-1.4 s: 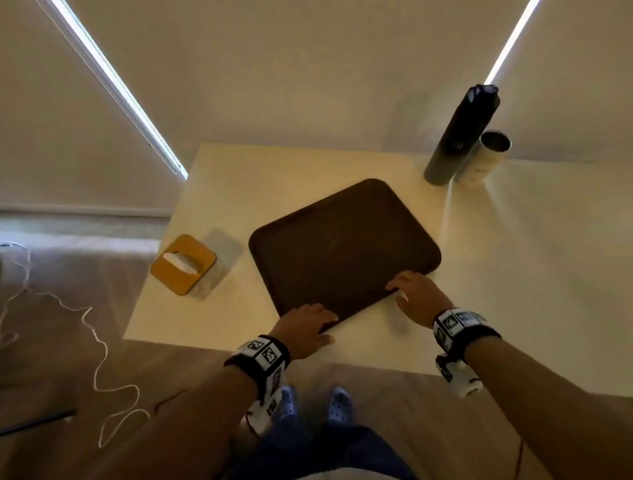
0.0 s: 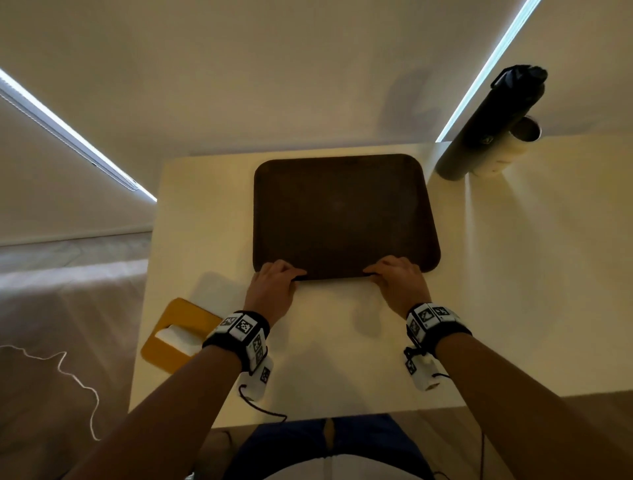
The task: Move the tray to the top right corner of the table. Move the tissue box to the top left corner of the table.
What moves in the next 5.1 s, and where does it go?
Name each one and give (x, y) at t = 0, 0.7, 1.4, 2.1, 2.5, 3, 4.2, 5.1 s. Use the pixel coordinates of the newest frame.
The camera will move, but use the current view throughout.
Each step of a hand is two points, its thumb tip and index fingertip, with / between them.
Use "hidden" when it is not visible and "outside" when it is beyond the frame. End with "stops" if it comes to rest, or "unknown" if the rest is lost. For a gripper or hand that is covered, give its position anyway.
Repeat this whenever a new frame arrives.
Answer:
tissue box with orange lid: (181, 337) (181, 337) (181, 337) (181, 337) (181, 337) (200, 332) (205, 184) (202, 183)
left hand: (294, 281)/(303, 269) (298, 282)/(306, 270) (298, 281)/(305, 270) (262, 291)/(250, 267) (162, 368)/(137, 334) (167, 382)/(159, 322) (176, 205)/(173, 170) (163, 189)/(167, 176)
right hand: (374, 277)/(367, 272) (378, 276)/(372, 270) (376, 276)/(370, 268) (321, 292)/(320, 270) (224, 371)/(226, 308) (193, 379)/(214, 308) (195, 206)/(218, 164) (192, 205)/(214, 167)

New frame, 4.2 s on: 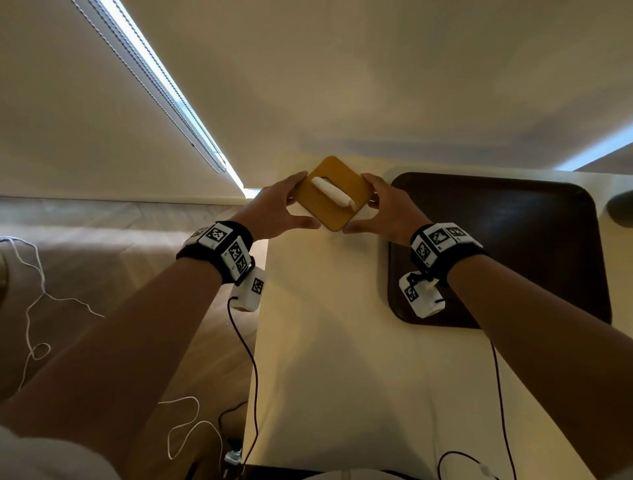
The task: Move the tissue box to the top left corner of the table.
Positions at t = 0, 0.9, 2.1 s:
left hand: (322, 226)/(306, 175) (302, 202)/(307, 186) (302, 201)/(304, 190)

